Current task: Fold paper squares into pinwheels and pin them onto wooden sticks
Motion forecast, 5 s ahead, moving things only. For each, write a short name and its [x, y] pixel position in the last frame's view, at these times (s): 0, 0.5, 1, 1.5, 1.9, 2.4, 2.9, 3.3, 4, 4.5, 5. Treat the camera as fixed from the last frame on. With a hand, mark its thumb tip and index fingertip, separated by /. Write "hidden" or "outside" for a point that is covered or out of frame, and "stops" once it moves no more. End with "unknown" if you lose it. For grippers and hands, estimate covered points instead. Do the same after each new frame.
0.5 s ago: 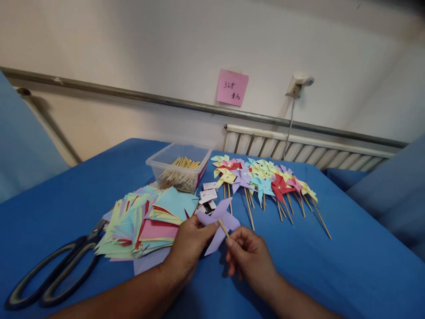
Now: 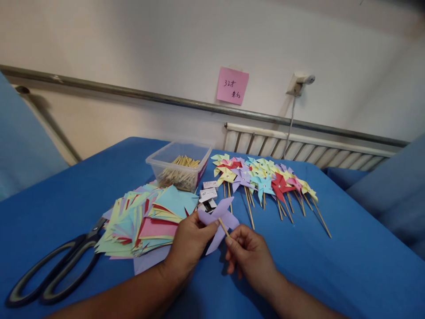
purple paper pinwheel: [218, 219] [220, 219] [219, 219] [218, 220] [219, 218] [229, 220] [228, 214] [222, 218] [236, 184] [292, 176] [291, 177]
wooden stick: [228, 236] [230, 236] [229, 236] [228, 237] [230, 236] [241, 258] [239, 252] [235, 256] [243, 210] [298, 197] [297, 197]
left hand: [223, 221]/[219, 221] [225, 220]/[219, 216] [222, 219]/[216, 221] [221, 218]/[215, 218] [220, 217]/[219, 219] [223, 224]/[225, 224] [223, 219]/[218, 211] [224, 218]/[221, 211] [223, 214]/[213, 202] [225, 222]/[220, 219] [229, 230]/[226, 227]
right hand: [225, 235]/[229, 245] [225, 234]/[230, 245] [225, 234]/[229, 246] [225, 236]/[229, 247] [226, 234]/[229, 245] [232, 228]/[231, 240] [231, 228]/[225, 238] [225, 233]/[221, 242] [242, 209]/[243, 219] [298, 197]/[299, 206] [298, 197]/[295, 201]

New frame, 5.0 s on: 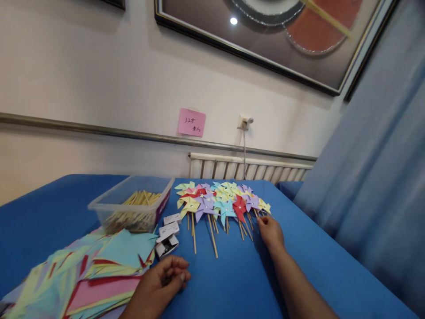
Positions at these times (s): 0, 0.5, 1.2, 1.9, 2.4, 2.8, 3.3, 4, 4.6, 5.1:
wooden stick: [258, 219] [258, 223] [258, 228] stops
light blue slit paper square: [127, 249] [127, 249] [127, 249] [127, 249] [127, 249] [127, 249] [134, 249] [121, 249] [124, 254] [121, 262]
left hand: [191, 272]/[189, 270] [190, 289]/[191, 283] [191, 286]/[190, 292] [181, 291]/[186, 289] [172, 270]/[176, 266] [137, 238]/[134, 241] [143, 263]/[146, 255] [116, 263]/[123, 267] [126, 264]/[127, 271] [110, 252]/[116, 249]
right hand: [259, 219]/[258, 223] [254, 221]/[254, 219] [195, 283]/[194, 285] [180, 277]/[173, 286] [171, 280]/[165, 299] [163, 302]/[162, 306] [163, 307]/[163, 311] [166, 318]/outside outside outside

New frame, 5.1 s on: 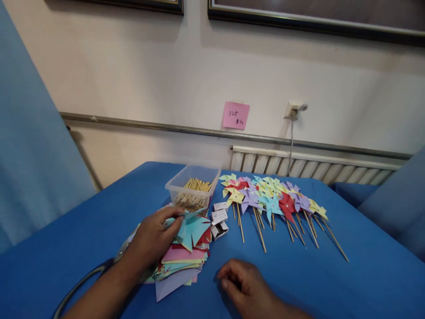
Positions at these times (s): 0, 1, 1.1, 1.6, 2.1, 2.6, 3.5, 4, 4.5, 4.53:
light blue slit paper square: [191, 228] [238, 251] [234, 257] [227, 252] [226, 273] [239, 245] [244, 243] [240, 254] stops
left hand: [184, 218]/[186, 217] [226, 254]/[225, 240] [230, 256]/[225, 256] [227, 256]/[227, 250] [212, 267]/[223, 270] [219, 253]/[220, 233] [221, 247]/[223, 257] [223, 264]/[235, 254] [220, 273]/[238, 251] [220, 273]/[237, 248]
right hand: [223, 285]/[219, 285] [239, 251]/[233, 243] [239, 253]/[231, 248] [235, 259]/[228, 256] [249, 256]/[225, 271] [243, 244]/[240, 254] [245, 243]/[238, 246] [238, 256]/[232, 255] [241, 260]/[233, 252] [242, 260]/[233, 253]

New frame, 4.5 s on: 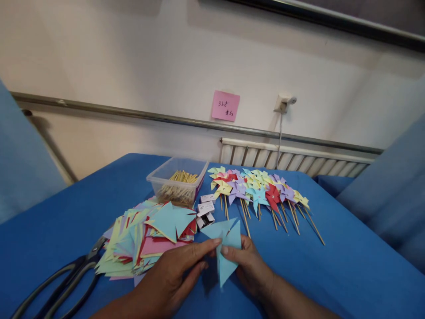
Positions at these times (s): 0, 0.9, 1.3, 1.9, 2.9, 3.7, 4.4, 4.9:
light blue slit paper square: [224, 247] [216, 252] [212, 257] [214, 274] [211, 271] [240, 226] [238, 227] [238, 223]
left hand: [201, 266]/[219, 241] [211, 255]/[206, 264] [210, 252]/[200, 263] [211, 267]/[203, 276] [214, 256]/[214, 254] [236, 219]/[233, 227] [235, 220]/[230, 232] [235, 219]/[231, 231]
right hand: [223, 252]/[215, 245] [217, 268]/[208, 255] [224, 250]/[212, 242] [217, 262]/[221, 261] [224, 244]/[224, 257] [242, 215]/[237, 214] [247, 212]/[240, 216] [247, 212]/[238, 212]

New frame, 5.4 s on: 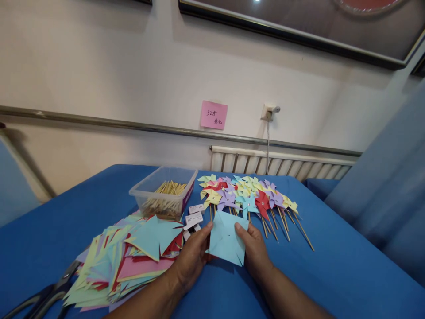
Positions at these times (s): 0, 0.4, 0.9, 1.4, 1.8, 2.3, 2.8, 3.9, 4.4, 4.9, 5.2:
light blue slit paper square: [228, 237] [222, 231] [224, 229] [215, 230] [215, 232] [216, 234] [217, 234] [223, 237] [226, 242] [224, 241] [222, 239]
left hand: [215, 224]/[224, 230] [218, 228]/[219, 228] [222, 235]/[224, 228] [216, 228]/[216, 220] [216, 229]/[219, 221] [223, 236]/[224, 227] [224, 236]/[224, 233] [224, 239]/[223, 232] [226, 244]/[223, 234] [227, 241]/[226, 244] [225, 240]/[227, 244]
right hand: [236, 225]/[230, 224] [232, 233]/[225, 229] [239, 223]/[240, 226] [235, 245]/[231, 226] [227, 245]/[223, 249] [229, 238]/[231, 244] [229, 238]/[230, 245] [236, 228]/[235, 221] [226, 239]/[230, 229] [227, 235]/[232, 229] [229, 236]/[232, 224]

